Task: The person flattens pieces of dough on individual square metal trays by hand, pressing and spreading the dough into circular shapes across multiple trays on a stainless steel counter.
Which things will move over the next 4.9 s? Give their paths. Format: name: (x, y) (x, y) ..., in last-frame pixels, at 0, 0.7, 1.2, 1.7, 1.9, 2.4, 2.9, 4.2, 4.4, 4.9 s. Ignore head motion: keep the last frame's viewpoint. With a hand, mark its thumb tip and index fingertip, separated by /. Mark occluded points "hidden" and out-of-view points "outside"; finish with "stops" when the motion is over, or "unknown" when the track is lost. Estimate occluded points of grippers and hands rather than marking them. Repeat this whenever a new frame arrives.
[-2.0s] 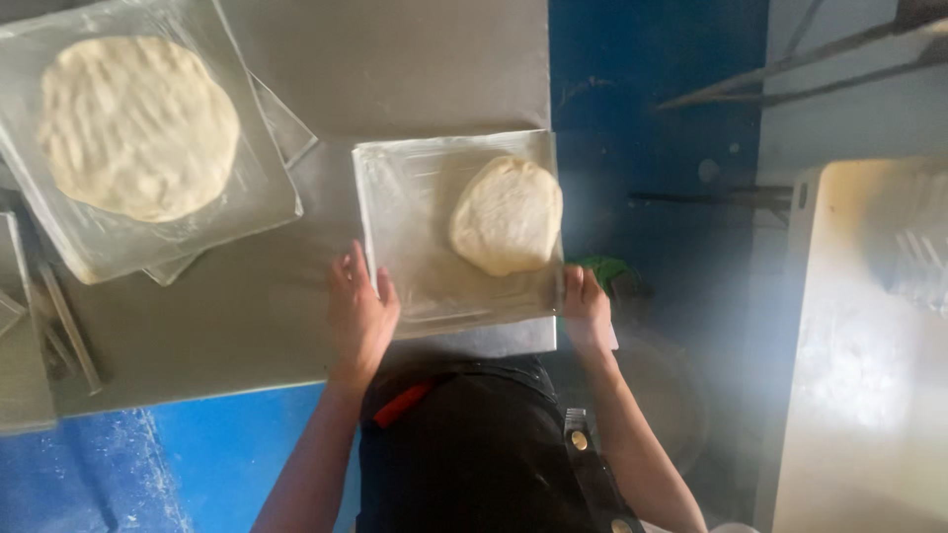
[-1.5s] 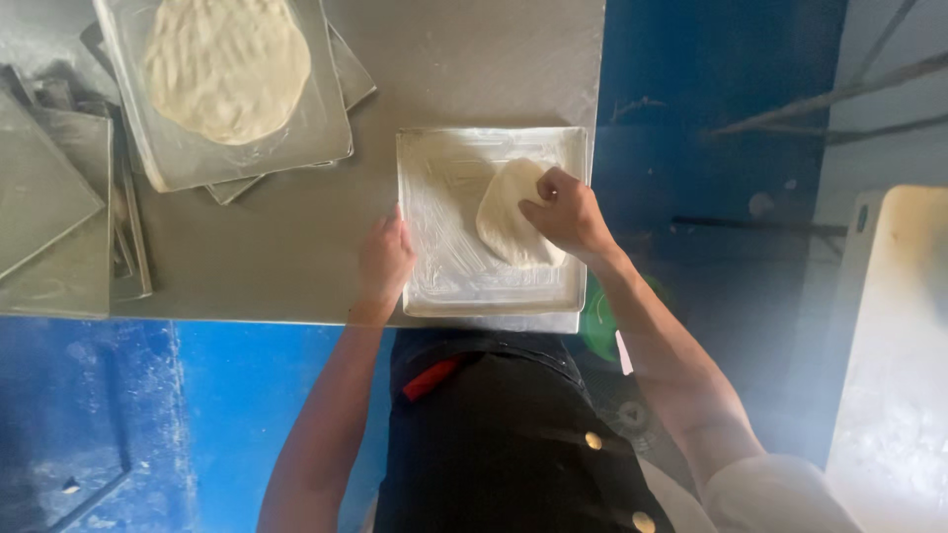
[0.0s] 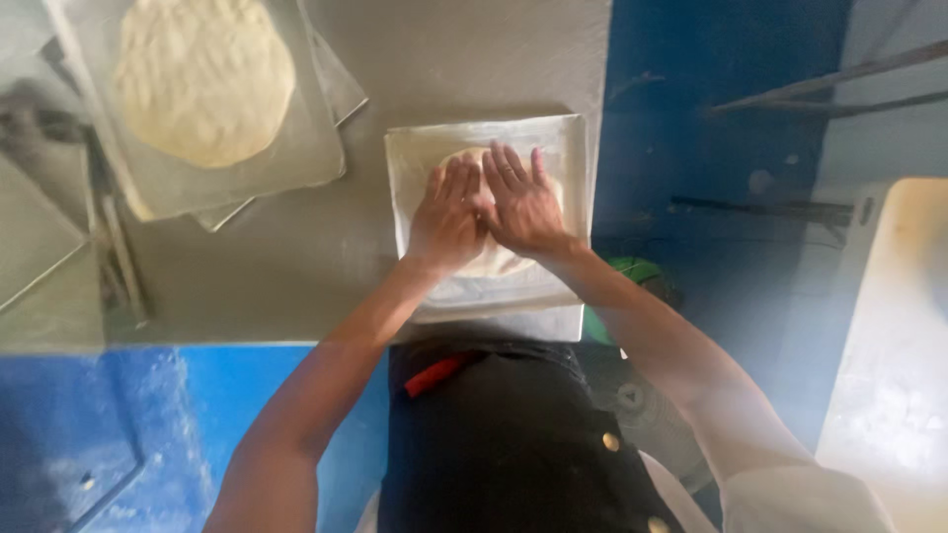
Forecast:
square metal tray: (489, 219) (489, 219) (494, 209) (500, 212) (496, 193) (356, 71) (101, 54) (170, 209) stops
round piece of dough: (492, 212) (481, 202) (494, 198) (500, 204) (498, 192) (385, 102) (108, 56) (172, 200) stops
square metal tray: hidden hidden hidden hidden outside outside (505, 15) (502, 195) (481, 190) (469, 233)
round piece of dough: hidden hidden hidden hidden hidden outside (511, 18) (493, 209) (487, 206) (461, 247)
left hand: (494, 227)/(478, 177) (447, 197)/(429, 155) (400, 214)/(398, 193) (406, 217)/(399, 195) (408, 215)/(399, 196) (302, 178)/(281, 139) (42, 174)/(59, 161) (420, 225)/(392, 195) (438, 214)/(388, 184) (474, 273)/(446, 225)
right hand: (478, 202)/(489, 153) (487, 174)/(511, 120) (453, 243)/(463, 193) (425, 256)/(423, 213) outside outside (591, 125)/(588, 106) (512, 165)/(515, 123) (531, 154)/(552, 104) (468, 272)/(474, 211)

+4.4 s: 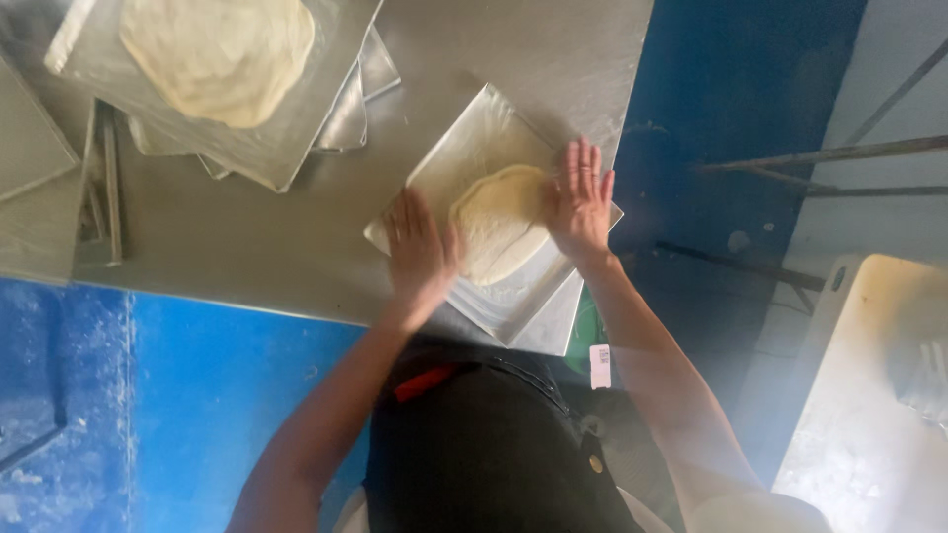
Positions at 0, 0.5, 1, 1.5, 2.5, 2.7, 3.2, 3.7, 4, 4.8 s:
square metal tray: (493, 215) (475, 255) (475, 255) (475, 255) (475, 255) (475, 255) (475, 255) (475, 255) (475, 255) (487, 249)
round piece of dough: (501, 224) (471, 258) (459, 259) (473, 258) (489, 263) (478, 274) (479, 265) (475, 269) (478, 273) (482, 260)
left hand: (454, 224)/(413, 188) (479, 286)/(460, 236) (460, 270)/(445, 234) (482, 276)/(479, 232) (450, 323)/(436, 275) (494, 345)/(484, 292) (465, 347)/(469, 297) (445, 332)/(435, 286) (442, 329)/(438, 287) (367, 272)/(372, 282)
right hand: (547, 183)/(573, 142) (472, 286)/(487, 228) (466, 260)/(470, 212) (470, 256)/(477, 213) (501, 351)/(519, 300) (485, 324)/(503, 272) (480, 332)/(491, 289) (453, 345)/(456, 314) (472, 314)/(493, 266) (570, 276)/(559, 281)

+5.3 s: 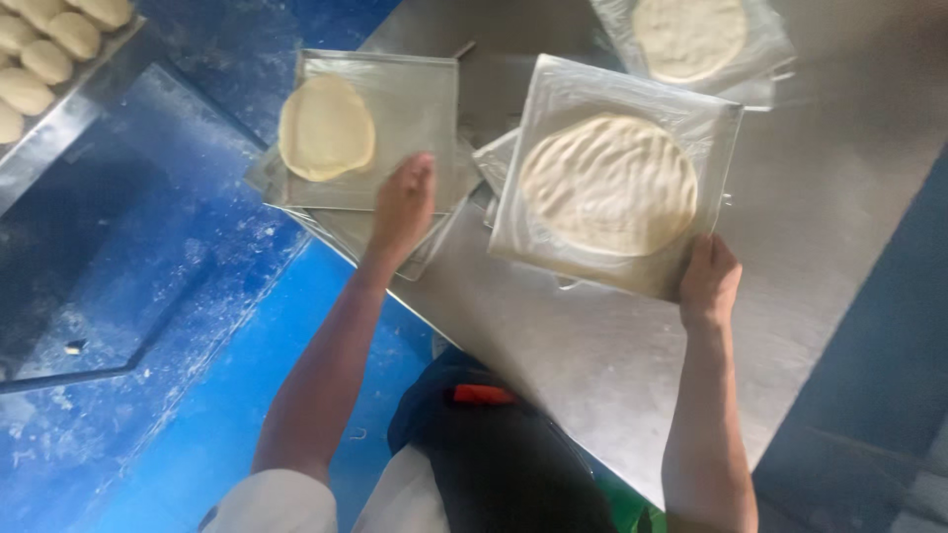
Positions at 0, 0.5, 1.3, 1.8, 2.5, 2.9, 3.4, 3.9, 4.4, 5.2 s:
square metal tray: (615, 178) (586, 193) stops
round piece of dough: (609, 184) (586, 197) stops
square metal tray: (370, 130) (382, 113) (692, 359) (723, 471) (754, 484) (827, 527) (827, 527) (827, 527) (827, 527) (775, 532)
round piece of dough: (326, 129) (336, 113) (661, 313) (703, 413) (798, 474) (736, 466) (696, 459) (684, 481) (688, 477) (719, 484)
left hand: (428, 170)/(428, 163) (306, 158)/(300, 169) (582, 311)/(599, 305) (640, 349)/(638, 338) (646, 378)/(648, 348) (703, 464)/(714, 419) (680, 490)/(697, 449) (686, 491)/(701, 443) (661, 502)/(676, 458) (642, 447)/(641, 416)
right hand: (707, 237)/(694, 254) (660, 319)/(658, 313) (764, 461)/(732, 424) (732, 485)/(753, 479) (819, 479)/(822, 462) (753, 497)/(779, 466) (682, 471)/(696, 443) (675, 462)/(702, 433) (690, 469)/(715, 438) (637, 475)/(675, 443)

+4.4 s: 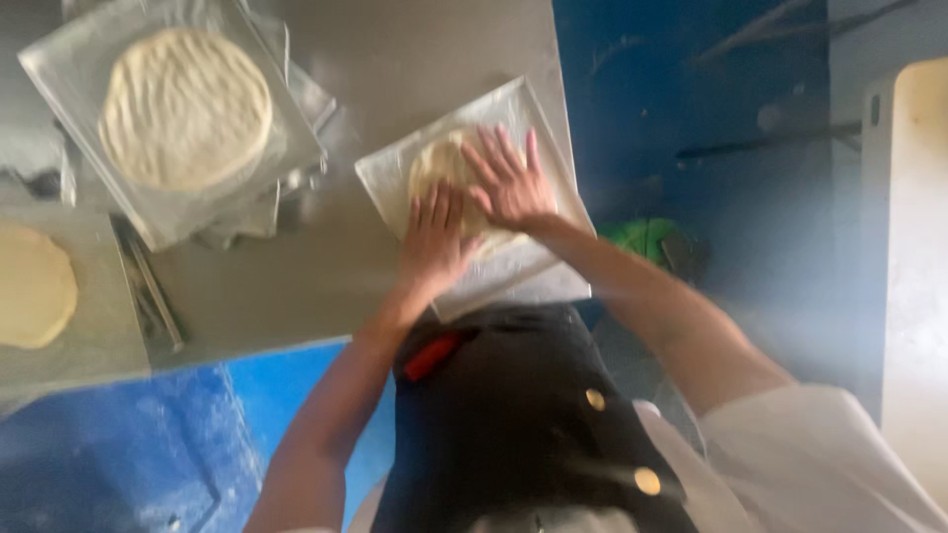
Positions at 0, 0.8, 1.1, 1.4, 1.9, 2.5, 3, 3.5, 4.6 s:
square metal tray: (477, 200) (490, 177) (460, 163) (465, 149) outside (115, 88) stops
round piece of dough: (471, 192) (490, 170) (459, 151) (465, 137) outside (151, 80) stops
square metal tray: (56, 296) (56, 296) (56, 296) (56, 296) (56, 296) outside outside (388, 190) (462, 197)
round piece of dough: (33, 286) (33, 286) (33, 286) (33, 286) (33, 286) outside outside (397, 171) (427, 211)
left hand: (478, 231)/(458, 186) (409, 215)/(390, 190) (382, 201)/(361, 178) (361, 198)/(351, 184) (47, 323)/(26, 315) outside/(12, 368) outside (277, 277)/(284, 281) (354, 239)/(344, 211)
right hand: (469, 184)/(467, 136) (431, 236)/(431, 180) (516, 113)/(533, 89) (566, 125)/(563, 151) outside (387, 156)/(418, 118) (371, 163)/(382, 128) (494, 155)/(463, 160) (462, 195)/(481, 163)

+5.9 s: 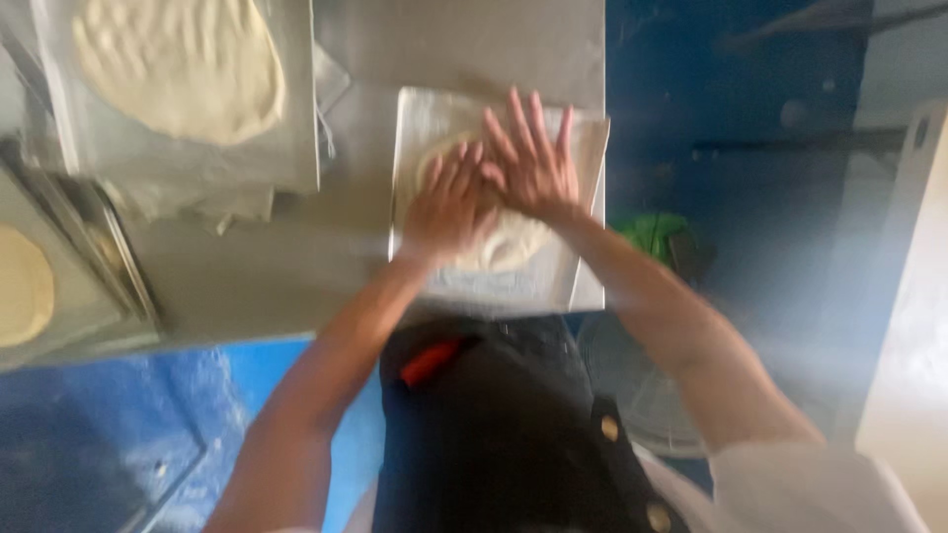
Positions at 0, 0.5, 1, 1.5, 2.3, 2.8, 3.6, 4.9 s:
square metal tray: (498, 200) (498, 200) (538, 203) (535, 194) (514, 55) outside stops
round piece of dough: (481, 204) (521, 196) (539, 209) (537, 201) (491, 62) outside stops
square metal tray: (41, 274) (41, 274) (41, 274) (41, 274) (41, 274) outside outside (413, 140)
round piece of dough: (21, 286) (21, 286) (21, 286) (21, 286) (21, 286) outside outside (468, 161)
left hand: (495, 205)/(486, 155) (437, 209)/(418, 170) (443, 221)/(440, 216) (445, 217)/(436, 219) (306, 161)/(337, 176) outside outside (444, 216)/(445, 165)
right hand: (483, 164)/(492, 112) (494, 184)/(507, 132) (458, 249)/(474, 192) (515, 172)/(522, 130) (615, 80)/(600, 97) outside (96, 198)/(111, 168) (422, 199)/(461, 149)

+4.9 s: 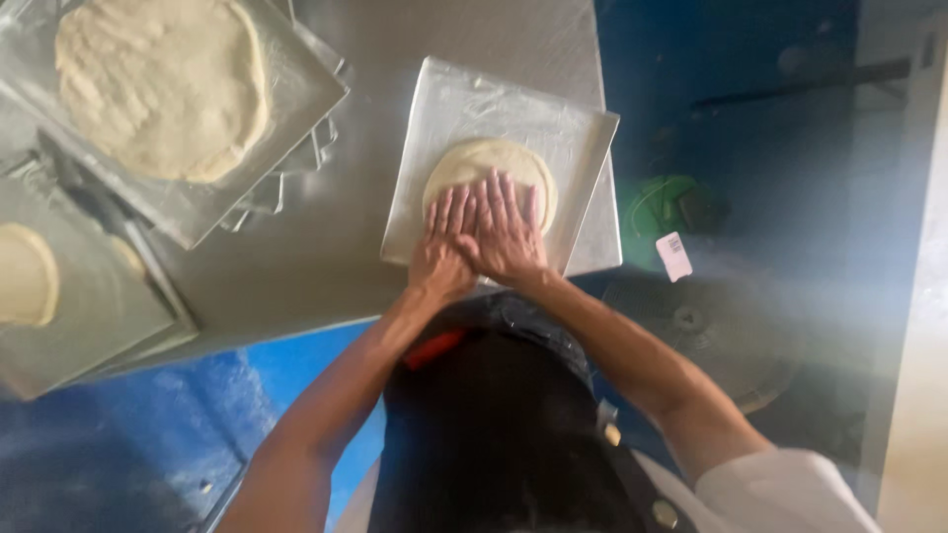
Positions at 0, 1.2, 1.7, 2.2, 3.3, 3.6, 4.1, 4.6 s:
square metal tray: (496, 178) (496, 178) (496, 178) (496, 178) (520, 199) (518, 172) outside outside
round piece of dough: (489, 195) (459, 216) (445, 221) (474, 224) (489, 192) (516, 159) outside outside
left hand: (477, 250)/(471, 203) (502, 270)/(491, 219) (523, 247)/(511, 197) (521, 218)/(509, 183) (420, 192)/(401, 177) (414, 160)/(409, 172) outside outside
right hand: (456, 238)/(481, 187) (483, 164)/(488, 128) (589, 158)/(553, 145) (551, 196)/(538, 165) (588, 189)/(611, 156) (587, 169)/(586, 174) outside outside

